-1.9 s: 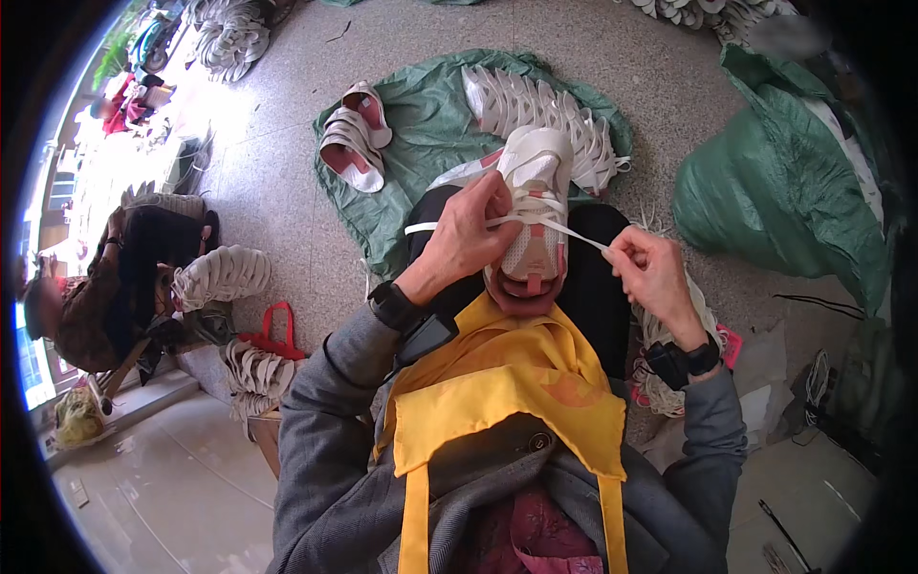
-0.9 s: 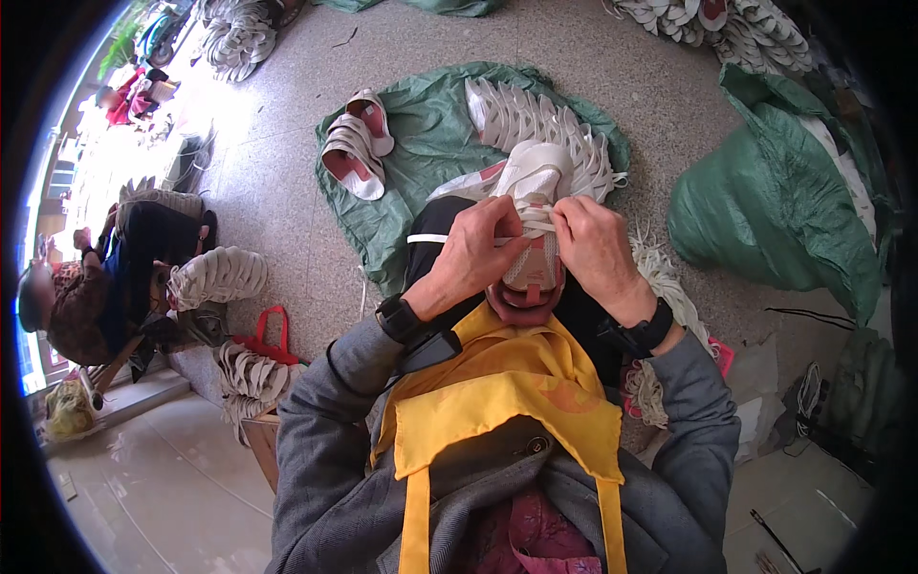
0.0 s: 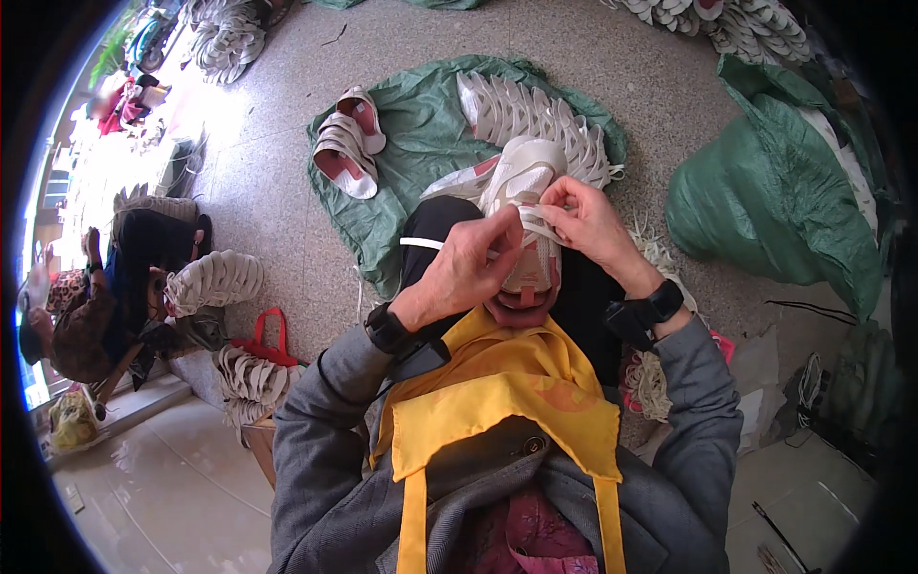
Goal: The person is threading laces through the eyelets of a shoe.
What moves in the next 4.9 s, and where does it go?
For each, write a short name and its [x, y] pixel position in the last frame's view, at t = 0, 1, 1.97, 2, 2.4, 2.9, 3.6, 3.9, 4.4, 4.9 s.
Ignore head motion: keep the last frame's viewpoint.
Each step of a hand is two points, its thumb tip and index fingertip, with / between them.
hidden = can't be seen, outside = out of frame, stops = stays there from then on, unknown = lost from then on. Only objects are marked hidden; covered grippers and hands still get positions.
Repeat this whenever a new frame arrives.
left hand: [518, 251]/[508, 244] [494, 234]/[484, 225] [440, 234]/[433, 225] [434, 235]/[427, 226] [327, 236]/[318, 240] [232, 251]/[227, 253] [265, 215]/[262, 220] [447, 284]/[437, 283] [473, 241]/[465, 234] [482, 231]/[474, 227]
right hand: [541, 206]/[543, 207] [564, 220]/[568, 214] [610, 244]/[611, 237] [618, 246]/[618, 238] [727, 285]/[723, 276] [752, 298]/[749, 288] [743, 249]/[734, 242] [575, 266]/[570, 266] [566, 226]/[564, 221] [555, 231]/[560, 227]

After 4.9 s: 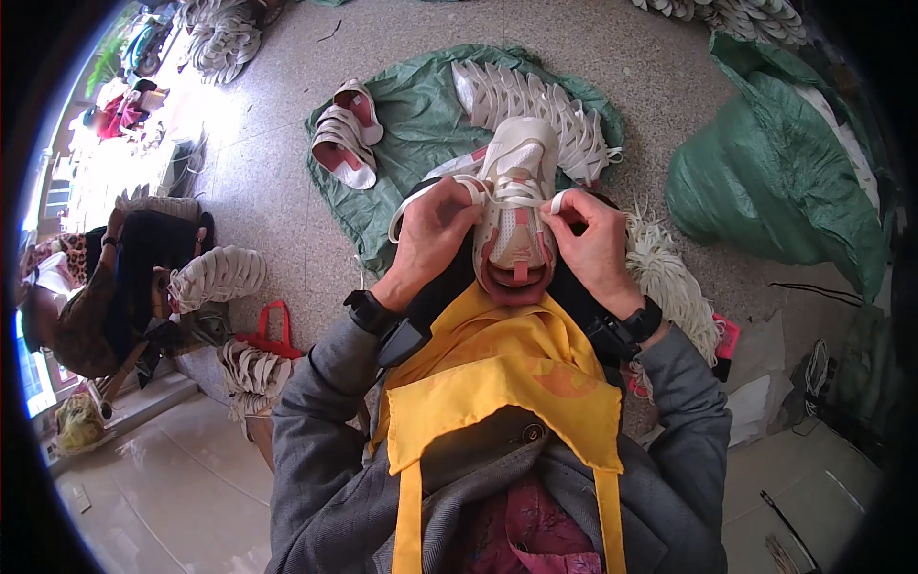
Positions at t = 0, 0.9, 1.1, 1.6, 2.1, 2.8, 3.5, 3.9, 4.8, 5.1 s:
left hand: [477, 212]/[469, 208] [485, 211]/[476, 206] [488, 214]/[484, 210] [494, 210]/[493, 202] [499, 223]/[484, 205] [494, 229]/[484, 206] [494, 222]/[487, 208] [495, 224]/[488, 210] [485, 227]/[480, 212] [508, 235]/[502, 221]
right hand: [550, 210]/[555, 205] [551, 211]/[558, 207] [549, 211]/[555, 206] [552, 208]/[568, 204] [547, 229]/[559, 208] [560, 219]/[563, 207] [560, 220]/[557, 209] [517, 258]/[515, 249] [587, 269]/[601, 276] [575, 194]/[581, 210]

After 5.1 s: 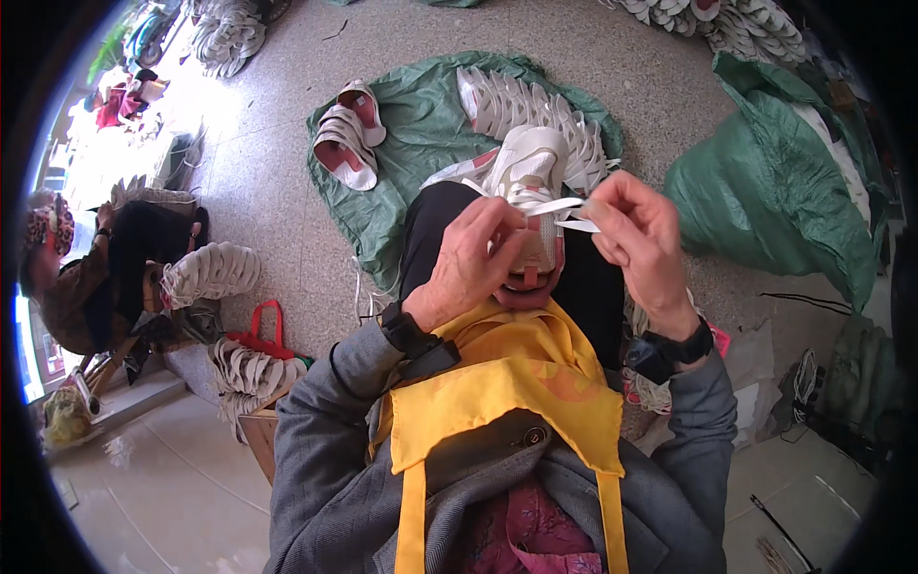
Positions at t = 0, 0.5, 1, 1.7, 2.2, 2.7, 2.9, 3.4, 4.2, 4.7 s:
white flat shoelace: [539, 207] [539, 212] [525, 221] [527, 218] [528, 218] [532, 219] [533, 220] [531, 214] stops
left hand: [518, 239]/[514, 226] [516, 226]/[508, 224] [334, 232]/[321, 231] [492, 222]/[490, 208] [495, 201]/[489, 194] [510, 233]/[493, 208] [514, 231]/[498, 204] [512, 236]/[494, 228] [447, 238]/[431, 226] [464, 250]/[451, 243]
right hand: [591, 202]/[595, 217] [614, 192]/[609, 214] [711, 270]/[706, 276] [572, 232]/[569, 223] [570, 234]/[573, 233] [590, 243]/[594, 248] [631, 258]/[632, 261] [557, 210]/[562, 202] [548, 233]/[554, 200] [560, 241]/[567, 242]

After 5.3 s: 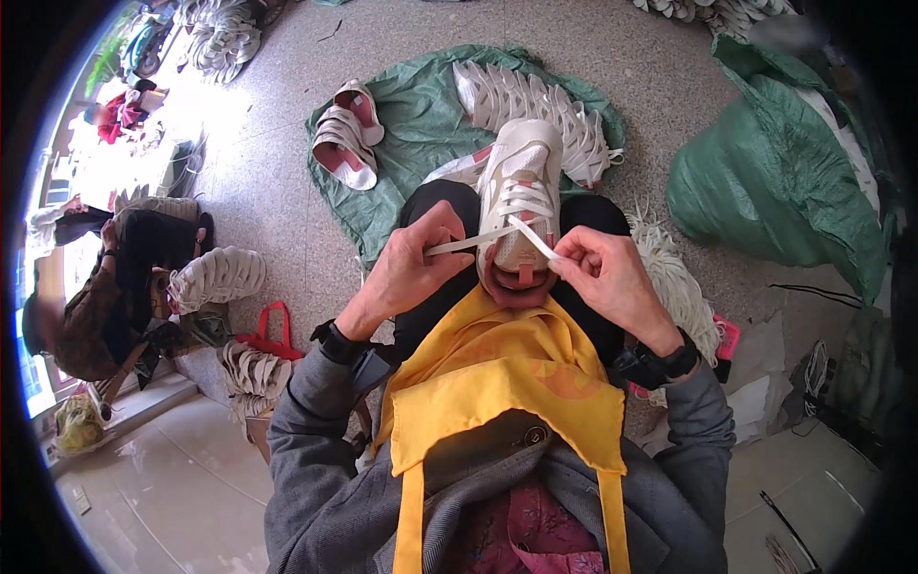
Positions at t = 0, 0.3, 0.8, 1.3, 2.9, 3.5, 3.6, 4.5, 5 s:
white flat shoelace: [519, 217] [522, 211] [515, 208] [557, 231] [535, 200] stops
left hand: [467, 250]/[452, 248] [464, 247]/[452, 253] [469, 253]/[464, 264] [492, 249]/[487, 259] [516, 228]/[508, 218] stops
right hand: [557, 258]/[564, 258] [573, 183]/[580, 178] [511, 259]/[506, 244] [655, 222]/[666, 249] [553, 226]/[561, 227] [553, 227]/[560, 231] [554, 228]/[561, 233] [548, 227]/[553, 229] [549, 229]/[552, 231]

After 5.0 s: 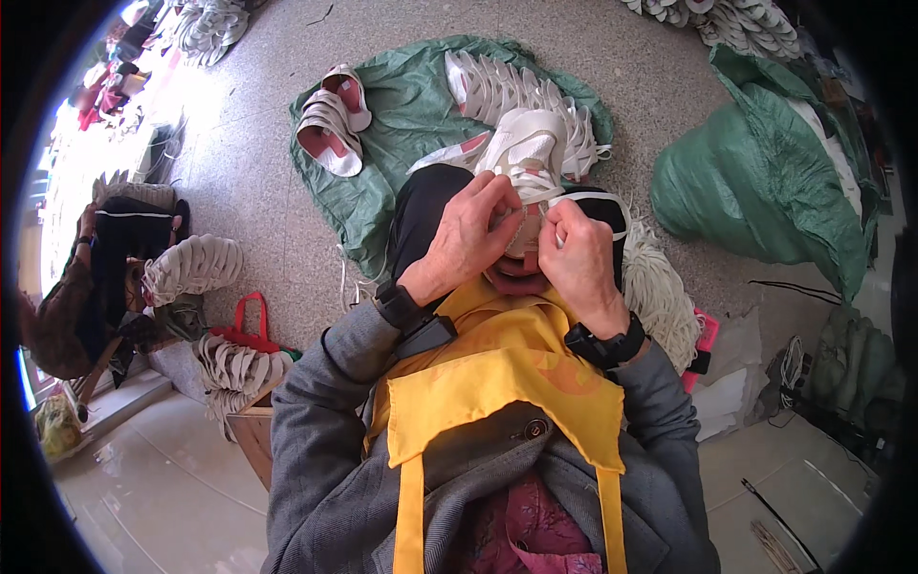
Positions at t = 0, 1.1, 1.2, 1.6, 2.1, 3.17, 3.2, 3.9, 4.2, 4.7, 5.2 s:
white flat shoelace: [536, 188] [537, 187] [536, 188] [533, 185] [532, 184] [531, 183] [531, 183] [524, 184] [524, 184] [521, 199] [502, 205]
left hand: [520, 214]/[513, 205] [519, 214]/[514, 204] [518, 213]/[512, 204] [517, 211]/[511, 203] [513, 209]/[511, 200] [514, 208]/[509, 198] [514, 208]/[509, 198] [504, 202]/[496, 199] [510, 201]/[499, 201] [336, 191]/[333, 206] [233, 257]/[235, 272]
right hand: [548, 218]/[552, 220] [548, 219]/[552, 220] [548, 219]/[550, 221] [543, 211]/[541, 214] [542, 210]/[538, 209] [538, 203]/[534, 209] [539, 203]/[535, 210] [542, 202]/[546, 201] [544, 201]/[547, 200] [599, 181]/[603, 179] [549, 188]/[543, 178]

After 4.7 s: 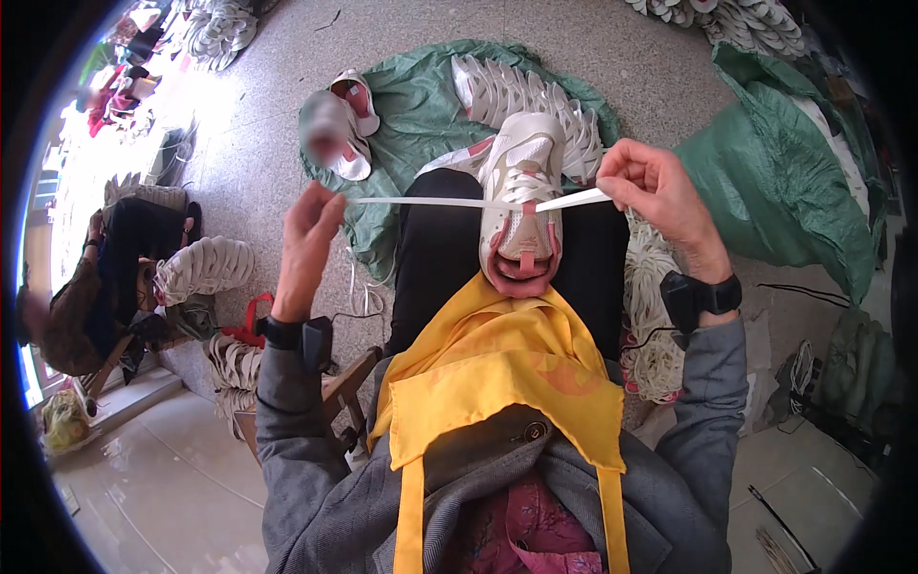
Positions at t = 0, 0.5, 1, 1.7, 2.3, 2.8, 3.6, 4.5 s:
white flat shoelace: [521, 202] [504, 208] [511, 206] [518, 193] [502, 206] [521, 192] stops
left hand: [341, 196]/[338, 210] [243, 259]/[245, 274] [381, 202]/[377, 190] [422, 163]/[413, 167] [400, 168]/[382, 162] [510, 226]/[510, 218] [503, 219]/[499, 211] [509, 215]/[503, 209]
right hand: [598, 183]/[603, 181] [549, 191]/[544, 182] [546, 195]/[547, 191] [612, 214]/[601, 207] [556, 234]/[551, 232] [531, 233]/[537, 223] [544, 232]/[545, 219] [548, 227]/[543, 209]

